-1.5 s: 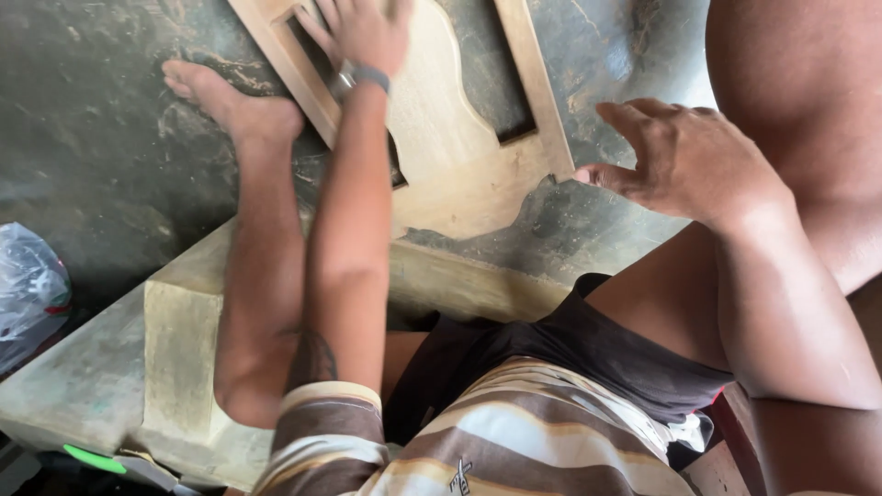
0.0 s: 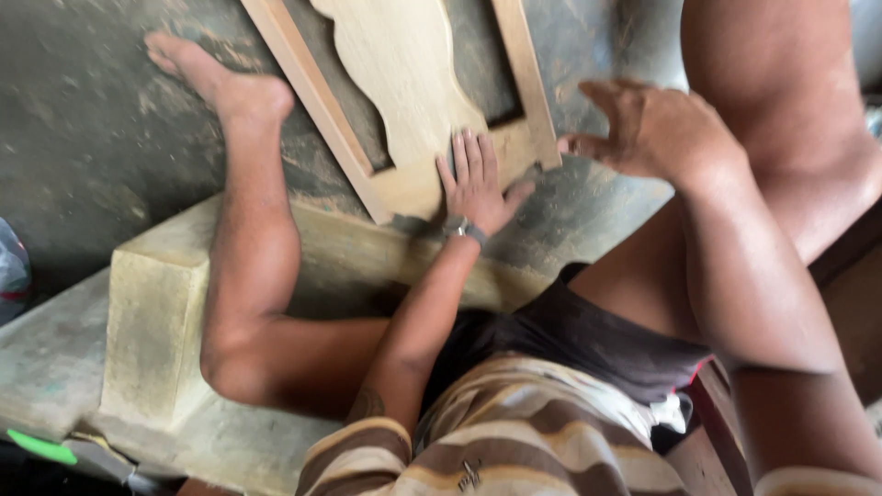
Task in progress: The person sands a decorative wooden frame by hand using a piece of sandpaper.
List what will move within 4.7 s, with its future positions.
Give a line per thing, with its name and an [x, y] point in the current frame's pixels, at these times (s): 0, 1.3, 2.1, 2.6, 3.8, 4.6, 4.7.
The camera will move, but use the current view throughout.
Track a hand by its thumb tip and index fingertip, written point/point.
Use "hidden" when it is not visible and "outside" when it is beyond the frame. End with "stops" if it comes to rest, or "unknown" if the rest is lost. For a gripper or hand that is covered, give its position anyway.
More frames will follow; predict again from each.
left hand: [135, 34]/[142, 55] [171, 66]/[166, 77] outside [505, 108]/[459, 53] unknown
right hand: [556, 147]/[580, 89] [564, 188]/[580, 124] [556, 149]/[583, 84] [537, 157]/[560, 97] [560, 186]/[579, 121] [574, 198]/[594, 134] [575, 193]/[595, 125]

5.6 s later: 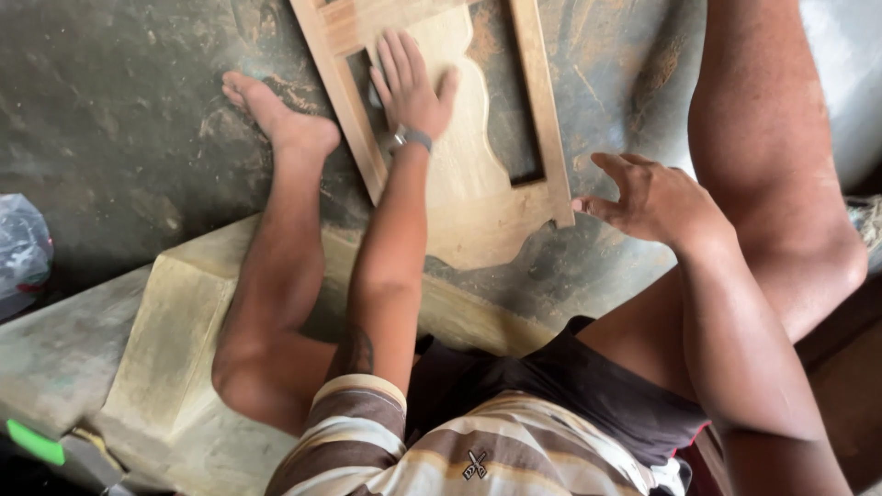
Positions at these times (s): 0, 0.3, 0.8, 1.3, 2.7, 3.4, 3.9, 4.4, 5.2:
gray piece of sandpaper: [383, 83] [449, 204] [444, 194] [439, 183] [439, 139] [415, 7] [463, 134] [462, 101] [448, 35]
left hand: [457, 72]/[408, 37] [512, 211]/[474, 172] [468, 66]/[414, 27] [508, 188]/[470, 147] [502, 141]/[468, 98] [489, 13]/outside [513, 171]/[475, 124] [523, 136]/[474, 88] [520, 72]/[459, 28]
right hand: [577, 204]/[599, 158] [575, 200]/[596, 155] [575, 220]/[595, 178] [572, 251]/[586, 199] unknown

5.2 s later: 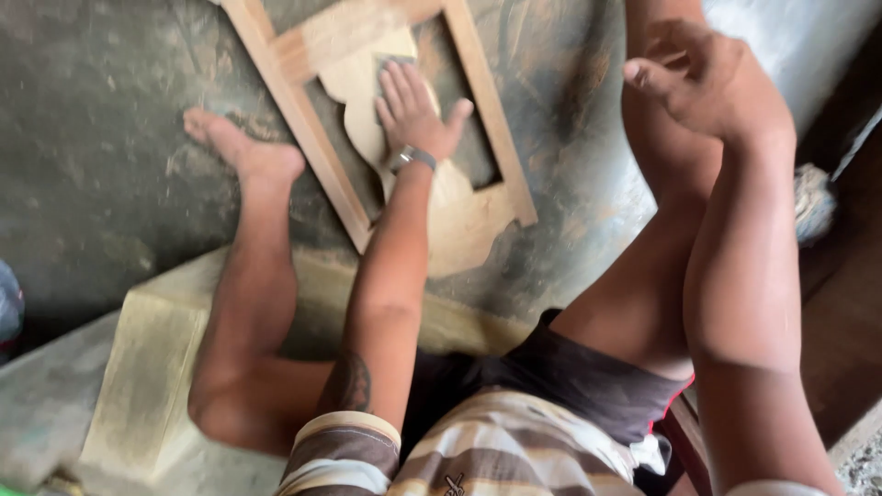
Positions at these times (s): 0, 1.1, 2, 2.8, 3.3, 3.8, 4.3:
gray piece of sandpaper: [397, 74] [444, 213] [425, 171] [420, 104] [410, 35] hidden hidden
left hand: [466, 101]/[406, 67] [486, 229]/[450, 196] [482, 192]/[439, 154] [484, 135]/[436, 95] [477, 62]/[427, 24] [479, 46]/[426, 13] [469, 41]/[427, 5]
right hand: [629, 72]/[648, 42] [587, 101]/[607, 77] [589, 122]/[612, 85] [595, 116]/[618, 80] [601, 102]/[629, 64] [598, 100]/[625, 64] [591, 104]/[611, 62]

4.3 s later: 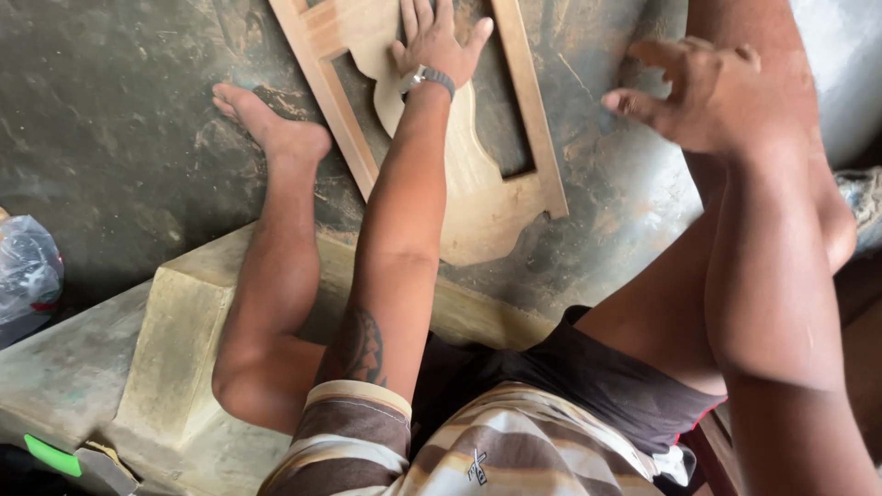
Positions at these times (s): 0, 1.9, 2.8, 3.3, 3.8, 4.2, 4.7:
gray piece of sandpaper: hidden hidden [415, 14] [441, 184] [369, 63] [435, 201] [377, 55]
left hand: [485, 25]/outside [231, 116]/[229, 125] [214, 107]/[218, 121] [194, 98]/[208, 117] [452, 79]/[386, 41] [493, 221]/[449, 185] [441, 69]/[394, 33]
right hand: [604, 96]/[630, 51] [657, 128]/[685, 86] [647, 115]/[675, 75] [604, 110]/[629, 66] [618, 119]/[650, 77] [616, 129]/[639, 81] [622, 124]/[651, 76]

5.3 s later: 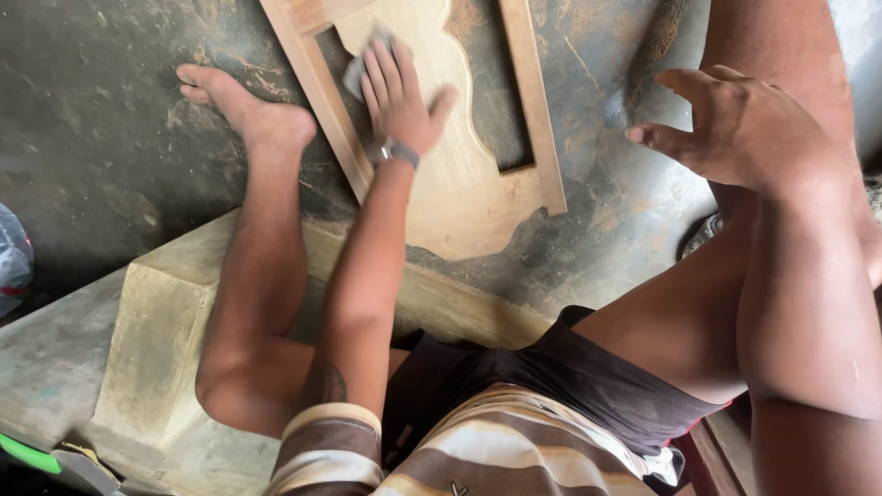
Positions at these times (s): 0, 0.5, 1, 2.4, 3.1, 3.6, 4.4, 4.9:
gray piece of sandpaper: [371, 65] [422, 142] hidden [437, 158] [398, 50] [398, 37] [413, 82] outside
left hand: [452, 91]/[395, 48] [177, 46]/[184, 75] [172, 45]/[179, 76] [147, 17]/[167, 50] [145, 14]/[162, 46] [149, 13]/[166, 45] [136, 8]/[153, 45] [133, 6]/[151, 45]
right hand: [630, 134]/[657, 79] [615, 105]/[640, 56] [635, 113]/[659, 45] [613, 61]/[639, 24] [619, 48]/[647, 10] [613, 68]/[638, 21] [593, 63]/[617, 12] [596, 48]/[628, 3]

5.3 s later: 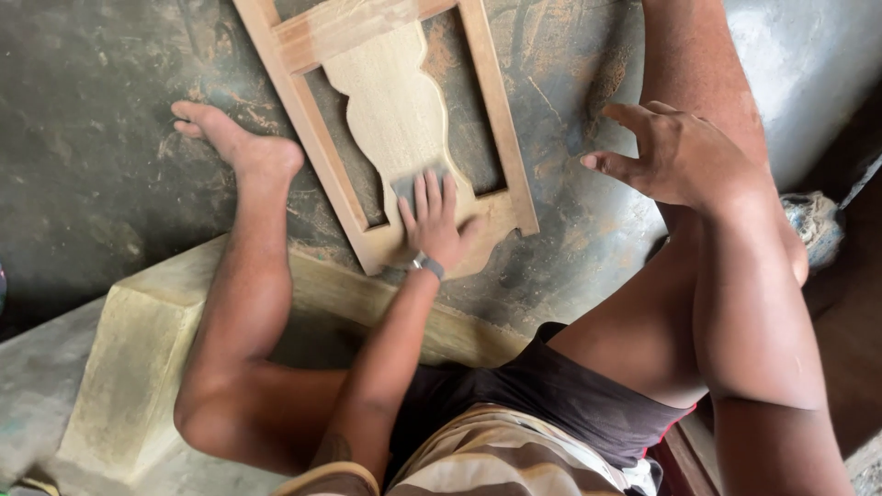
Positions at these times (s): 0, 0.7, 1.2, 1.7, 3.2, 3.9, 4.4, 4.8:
gray piece of sandpaper: [423, 187] [429, 211] [372, 75] [453, 230] [373, 113] [327, 72] [419, 214] [354, 49]
left hand: [168, 109]/[176, 135] [172, 112]/[181, 134] [182, 129]/[184, 150] [174, 120]/[179, 140] [175, 122]/[176, 136] [179, 131]/[180, 143] [166, 117]/[170, 136] [176, 131]/[177, 143]
right hand: [586, 159]/[607, 106] [574, 153]/[596, 112] [589, 167]/[612, 117] [570, 168]/[589, 122] [587, 171]/[608, 128] [598, 200]/[617, 138] [583, 192]/[600, 129] [591, 180]/[616, 126]

